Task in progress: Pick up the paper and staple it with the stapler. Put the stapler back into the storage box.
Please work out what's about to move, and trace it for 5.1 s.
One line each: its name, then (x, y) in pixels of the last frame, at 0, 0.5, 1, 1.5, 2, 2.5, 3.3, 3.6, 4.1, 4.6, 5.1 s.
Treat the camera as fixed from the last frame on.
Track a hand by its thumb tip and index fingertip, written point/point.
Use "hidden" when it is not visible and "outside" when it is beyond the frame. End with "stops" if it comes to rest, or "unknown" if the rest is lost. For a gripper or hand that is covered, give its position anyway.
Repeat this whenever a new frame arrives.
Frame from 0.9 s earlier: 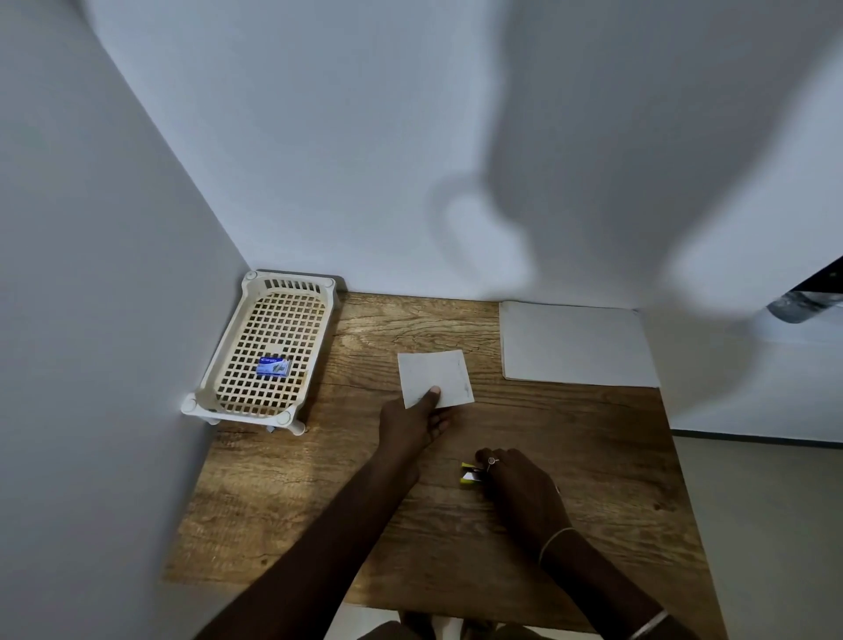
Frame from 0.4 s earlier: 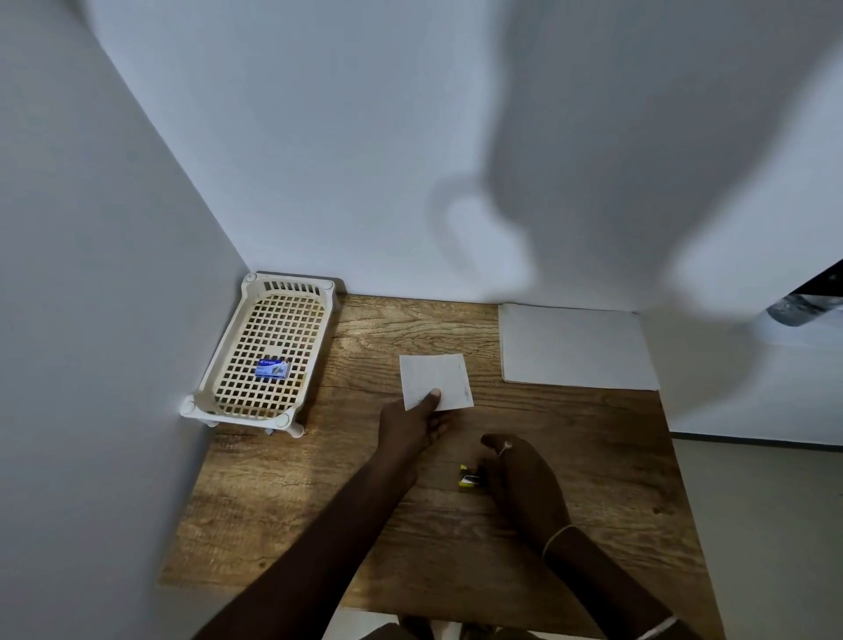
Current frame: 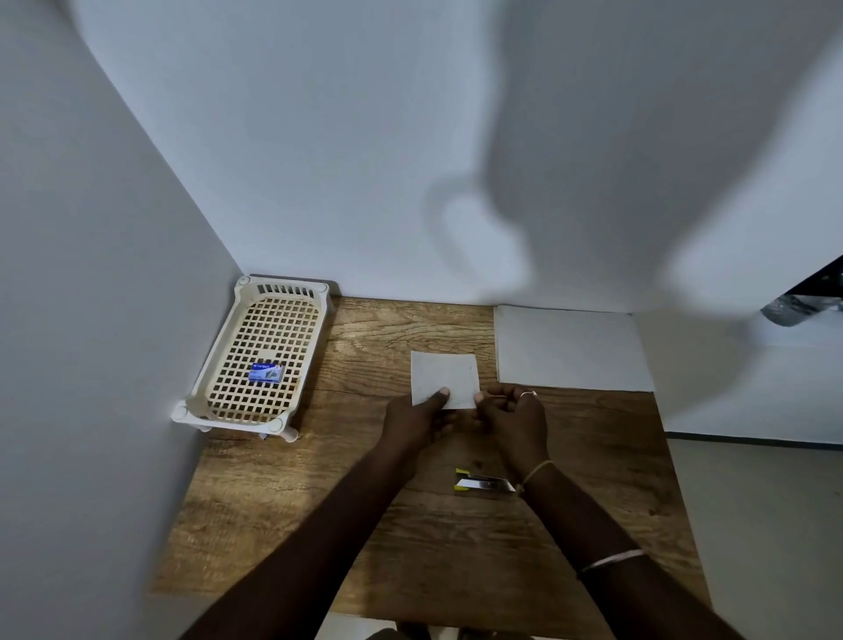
small folded white paper: (445, 380) (457, 385) (455, 382) (454, 330) (451, 319) stops
yellow and metal stapler: (483, 483) (483, 483) (483, 483) (483, 483) (483, 483) (483, 483) (477, 480) (481, 469) (470, 416) (404, 373) (295, 339)
left hand: (447, 391)/(441, 392) (434, 398)/(424, 392) (450, 437)/(446, 399) (455, 387)/(444, 345) (453, 374)/(441, 332) (448, 416)/(452, 386) (461, 488)/(470, 466) (472, 469)/(473, 440) (468, 402)/(465, 394) (403, 360)/(398, 347) (289, 340)/(286, 338)
right hand: (478, 395)/(488, 392) (481, 399)/(486, 401) (450, 427)/(457, 393) (450, 365)/(455, 343) (448, 353)/(453, 333) (476, 415)/(473, 386) (489, 491)/(483, 475) (486, 480)/(476, 466) (467, 427)/(460, 414) (408, 390)/(408, 387) (313, 351)/(315, 340)

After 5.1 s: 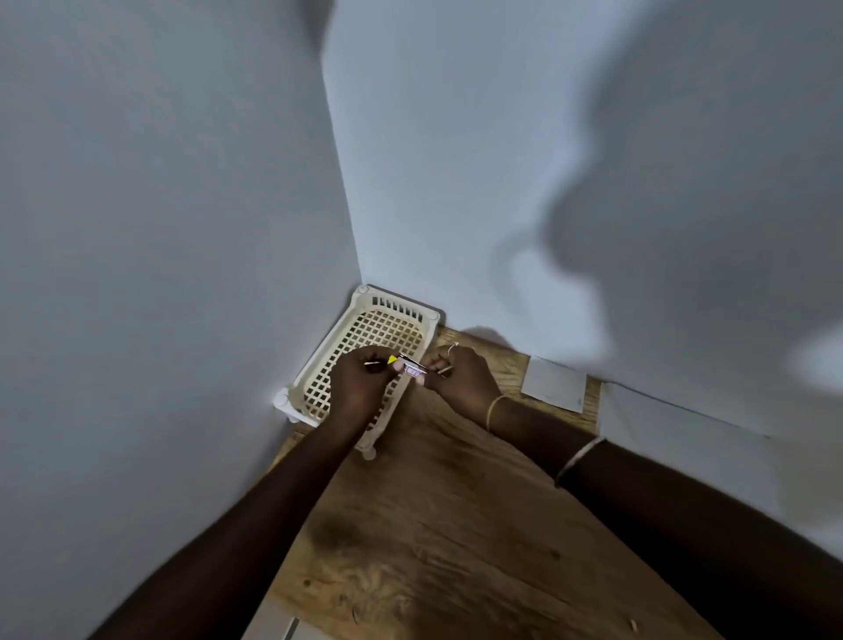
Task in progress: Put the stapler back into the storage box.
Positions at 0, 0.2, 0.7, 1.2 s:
yellow and metal stapler: (410, 367) (389, 339) (384, 339) (383, 342)
left hand: (400, 364)/(398, 361) (380, 338)/(381, 335) (374, 338)/(376, 335) (372, 342)/(376, 330)
right hand: (419, 381)/(423, 370) (404, 349)/(404, 342) (401, 349)/(399, 345) (395, 352)/(398, 340)

